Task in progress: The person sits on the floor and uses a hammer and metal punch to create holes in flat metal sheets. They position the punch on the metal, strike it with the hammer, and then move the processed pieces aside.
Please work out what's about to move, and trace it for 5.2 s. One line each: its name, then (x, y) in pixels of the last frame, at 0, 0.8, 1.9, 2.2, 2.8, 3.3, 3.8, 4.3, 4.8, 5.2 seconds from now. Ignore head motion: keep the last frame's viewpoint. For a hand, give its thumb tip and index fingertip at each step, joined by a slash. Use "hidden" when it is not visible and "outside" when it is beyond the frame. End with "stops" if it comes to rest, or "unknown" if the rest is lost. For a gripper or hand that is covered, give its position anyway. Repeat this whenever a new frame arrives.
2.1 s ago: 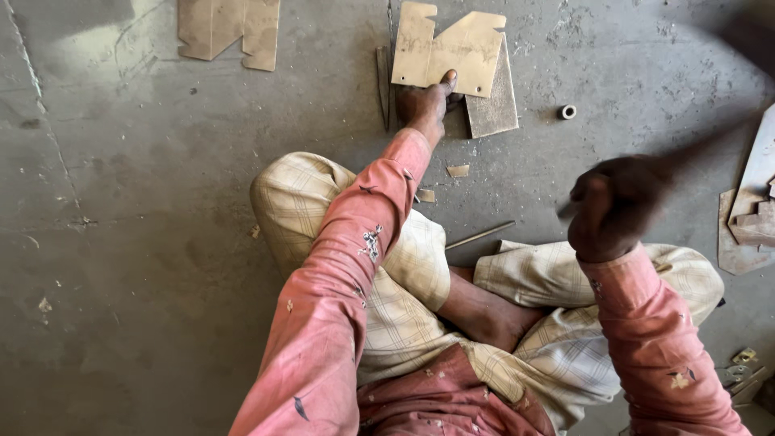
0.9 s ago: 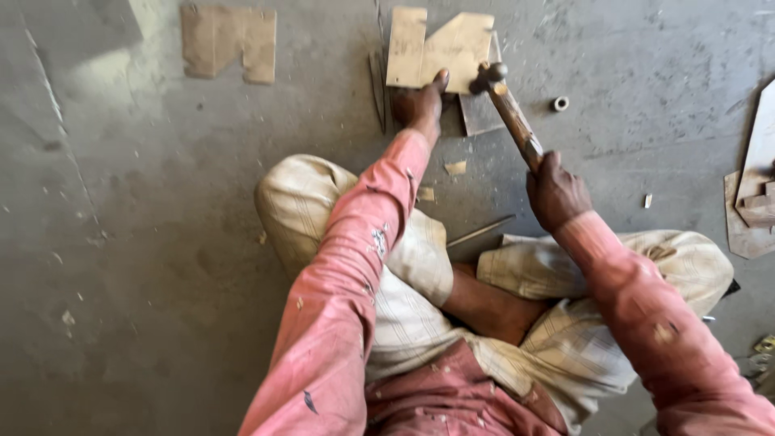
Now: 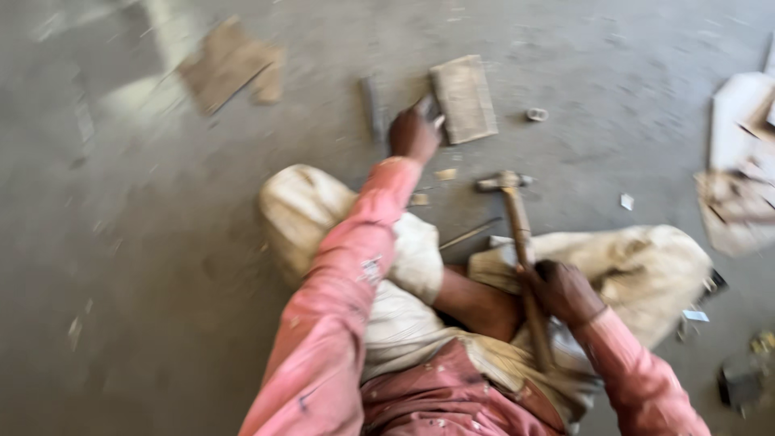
ball-peen hammer with wooden handle: (523, 254) (529, 246) (529, 246) (529, 257) (520, 125) (530, 116) (511, 127) (528, 137) (551, 126) (544, 137)
rectangular brass-coloured metal sheet: hidden outside (503, 86) (435, 112) (429, 120) (427, 111) (420, 111) (421, 98) (435, 106) (439, 100)
left hand: (438, 126)/(431, 121) (446, 180)/(442, 174) (473, 84)/(443, 72) (440, 92)/(403, 89) (451, 104)/(414, 95) (445, 91)/(409, 92) (442, 88)/(404, 85) (438, 85)/(401, 89) (446, 91)/(412, 97) (450, 88)/(412, 94)
right hand: (523, 267)/(539, 279) (725, 125)/(706, 128) (477, 173)/(474, 171) (525, 272)/(548, 248) (532, 166)/(543, 152) (540, 167)/(551, 153) (541, 172)/(550, 159) (560, 177)/(567, 161) (571, 171)/(581, 156) (564, 180)/(575, 165)

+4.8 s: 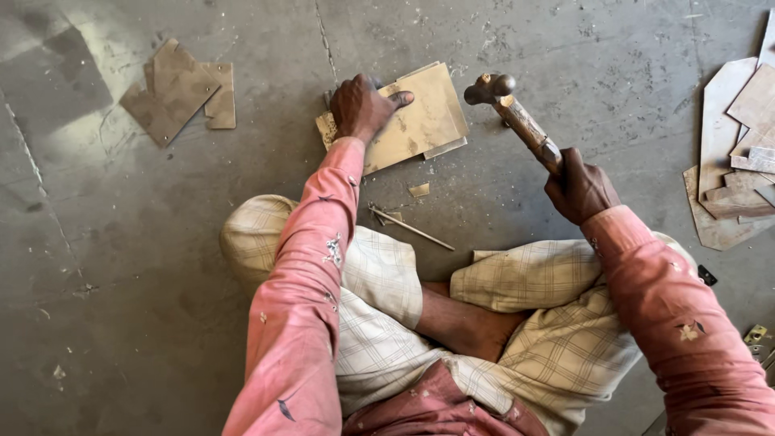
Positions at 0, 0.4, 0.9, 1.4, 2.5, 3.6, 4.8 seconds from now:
ball-peen hammer with wooden handle: (528, 131) (522, 141) (513, 138) (491, 141) (485, 141) (473, 96) (529, 244)
rectangular brass-coloured metal sheet: (400, 121) (402, 117) (392, 131) (387, 130) (375, 101) (372, 106) (404, 74)
left hand: (412, 101)/(378, 108) (415, 99)/(377, 106) (407, 108)/(370, 108) (405, 109)/(367, 107) (390, 118)/(375, 123) (388, 122)/(371, 139) (400, 96)/(389, 86)
right hand: (550, 179)/(560, 162) (545, 187)/(556, 170) (536, 178)/(547, 162) (526, 178)/(534, 165) (516, 183)/(526, 171) (507, 146)/(517, 123) (540, 238)/(544, 234)

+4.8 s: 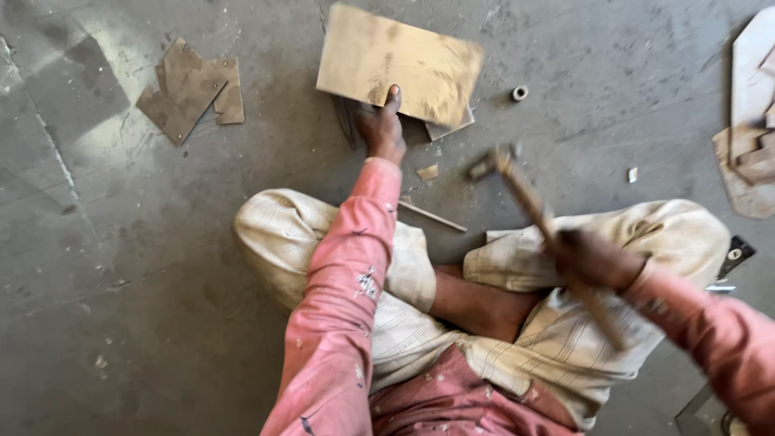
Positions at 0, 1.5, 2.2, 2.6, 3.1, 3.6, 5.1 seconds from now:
ball-peen hammer with wooden handle: (545, 230) (520, 270) (537, 274) outside (642, 266) (523, 281) (523, 281)
rectangular brass-coloured metal sheet: (400, 65) (566, 39) (564, 46) (564, 46) (564, 46) (564, 46) (591, 25)
steel punch: (345, 121) (542, 43) (552, 45) (549, 95) (547, 98) (535, 89) (529, 53)
left hand: (402, 87)/(391, 78) (542, 66)/(543, 64) (542, 72)/(550, 72) (536, 104)/(558, 94) (527, 103)/(559, 79) (528, 104)/(531, 101) (540, 76)/(534, 70)
right hand: (557, 224)/(562, 219) (571, 95)/(572, 89) (543, 283)/(530, 269) (699, 238)/(710, 227) (659, 249)/(675, 238) (587, 137)/(590, 145) (548, 90)/(547, 104)

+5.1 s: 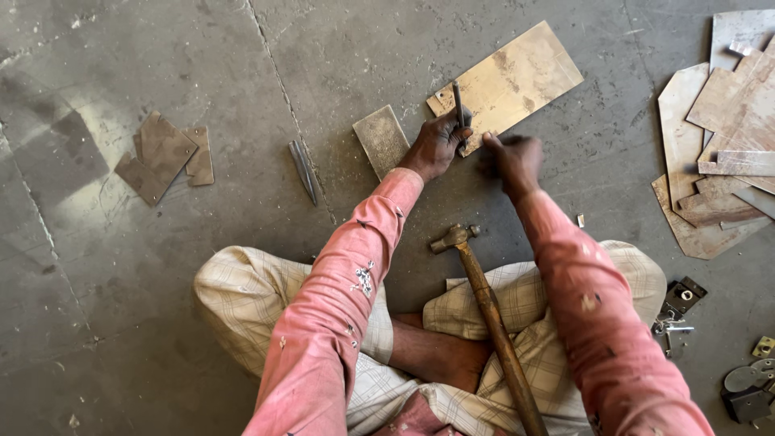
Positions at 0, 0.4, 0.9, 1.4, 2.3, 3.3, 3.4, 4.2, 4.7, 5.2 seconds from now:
ball-peen hammer with wooden handle: (490, 317) (506, 319) (736, 275) (564, 208) (502, 332) (502, 332) (502, 332) (504, 337) (707, 291) (569, 229)
rectangular brass-coloured metal sheet: (506, 87) (505, 91) (505, 91) (505, 91) (549, 140) (509, 102) (508, 106) (502, 109) stops
steel punch: (459, 111) (475, 117) (487, 136) (488, 143) hidden (428, 95) (455, 102) (495, 130) (498, 150) (491, 148)
left hand: (474, 130)/(468, 124) (478, 131)/(480, 125) (482, 145)/(489, 134) (484, 146)/(491, 132) (493, 142)/(487, 144) (451, 108)/(454, 106) (475, 117)/(476, 112) (497, 149)/(495, 143) (495, 161)/(504, 149) (489, 158)/(495, 148)
right hand: (487, 140)/(489, 152) (504, 348)/(507, 318) (550, 311)/(561, 298) (587, 284)/(597, 281) (601, 138)/(609, 130) (536, 155)/(545, 143) (535, 158)/(544, 145) (509, 358)/(502, 336) (557, 312)/(562, 292) (580, 304)/(593, 292)

